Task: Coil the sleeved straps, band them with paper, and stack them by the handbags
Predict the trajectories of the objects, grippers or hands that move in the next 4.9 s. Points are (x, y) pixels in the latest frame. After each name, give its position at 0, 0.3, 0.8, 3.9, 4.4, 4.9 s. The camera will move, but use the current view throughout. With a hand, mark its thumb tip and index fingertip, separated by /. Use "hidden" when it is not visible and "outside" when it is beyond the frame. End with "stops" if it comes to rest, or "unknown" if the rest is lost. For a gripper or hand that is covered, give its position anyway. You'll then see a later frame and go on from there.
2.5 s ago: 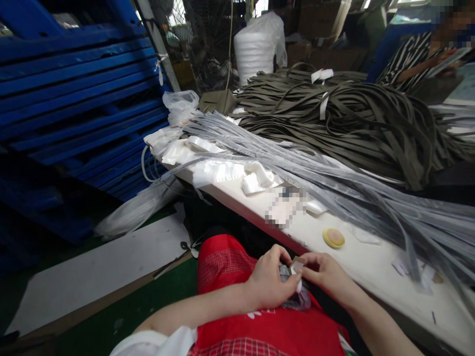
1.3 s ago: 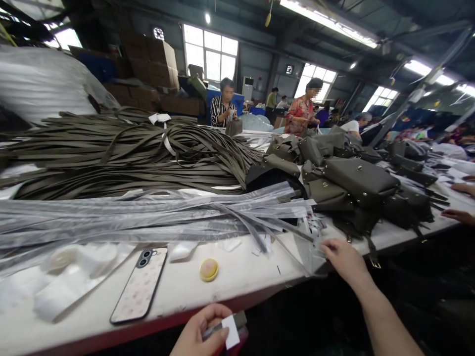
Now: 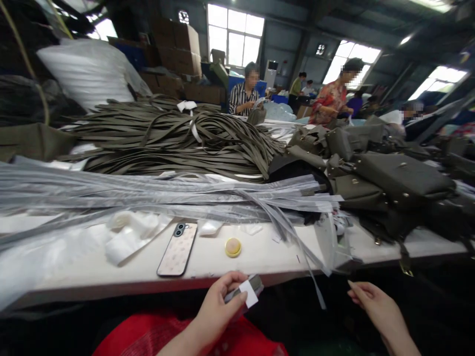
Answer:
olive strap in clear sleeve: (246, 291) (218, 300) (178, 319) (296, 171) stops
white and brown paper strip: (249, 293) (221, 301) (171, 327) (295, 168) stops
left hand: (251, 292)/(248, 283) (243, 288)/(238, 278) (215, 286)/(217, 281) unknown
right hand: (348, 281)/(350, 288) (264, 285)/(268, 295) (220, 296)/(232, 305) (291, 175)/(293, 173) (304, 163)/(304, 166) (303, 152)/(308, 149)

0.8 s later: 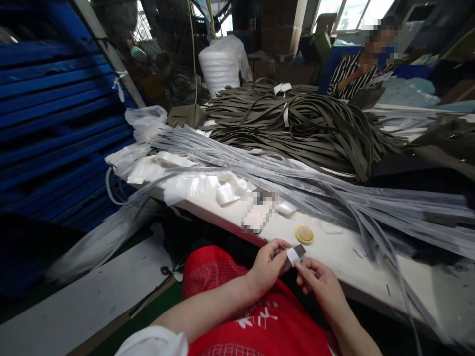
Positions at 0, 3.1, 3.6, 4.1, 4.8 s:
olive strap in clear sleeve: (295, 255) (431, 180) (437, 176) (437, 176) hidden
white and brown paper strip: (293, 256) (435, 176) (442, 173) (442, 173) hidden
right hand: (296, 263)/(301, 277) (407, 185)/(410, 183) (445, 174)/(441, 178) (458, 156)/(472, 153) (321, 172)/(321, 172)

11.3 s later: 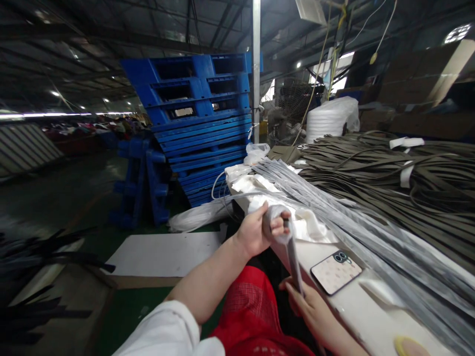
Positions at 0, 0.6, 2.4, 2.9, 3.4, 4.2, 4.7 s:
olive strap in clear sleeve: (281, 225) (293, 288) outside outside outside outside outside
left hand: (268, 202)/(292, 220) (301, 281)/(277, 294) outside unknown
right hand: (286, 283)/(280, 291) (312, 300)/(310, 311) outside unknown

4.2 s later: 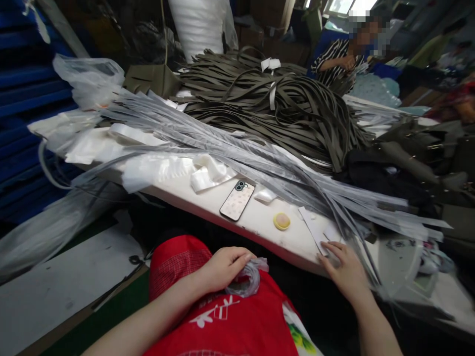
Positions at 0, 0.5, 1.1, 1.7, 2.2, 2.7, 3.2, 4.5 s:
olive strap in clear sleeve: (246, 279) (248, 276) (247, 276) (247, 276) (246, 278) (243, 280) (243, 271) (237, 286)
white and brown paper strip: (318, 233) (310, 223) (303, 226) (305, 224) (321, 225) (269, 271) (250, 283) hidden
brown-backed paper strip: (318, 233) (310, 223) (303, 226) (310, 221) (319, 220) (324, 226) stops
right hand: (320, 255)/(322, 245) (312, 231)/(314, 226) (312, 234)/(311, 231) (314, 231)/(312, 231) (316, 228)/(323, 221) (285, 276)/(279, 273) (258, 278)/(252, 270) (246, 274)/(244, 271)

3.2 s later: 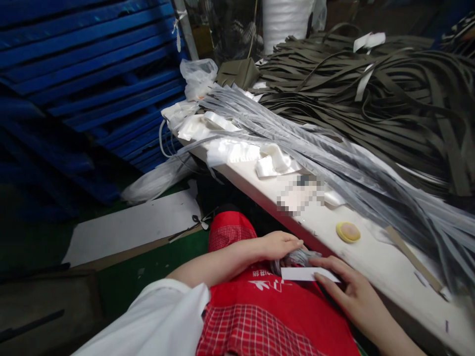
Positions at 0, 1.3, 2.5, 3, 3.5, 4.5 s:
olive strap in clear sleeve: (295, 260) (290, 271) (308, 271) (312, 276) (307, 260) (335, 272)
white and brown paper strip: (306, 274) hidden (314, 254) (316, 258) (318, 254) (336, 270)
left hand: (305, 243)/(309, 255) (303, 248)/(306, 254) (313, 259)/(309, 265) (319, 268)/(310, 253) (328, 254)/(321, 248) (346, 271)/(337, 265)
right hand: (317, 273)/(308, 264) (302, 264)/(299, 261) (316, 245)/(309, 251) (313, 258)/(315, 264) (323, 275)/(316, 249) outside

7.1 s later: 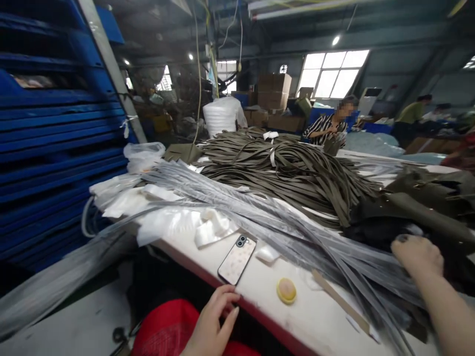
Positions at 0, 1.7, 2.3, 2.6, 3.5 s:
olive strap in clear sleeve: hidden (135, 263) (178, 328) (190, 340) (200, 349)
left hand: (237, 309)/(241, 304) (102, 245)/(127, 249) (183, 318)/(189, 342) (187, 340)/outside (199, 346)/outside

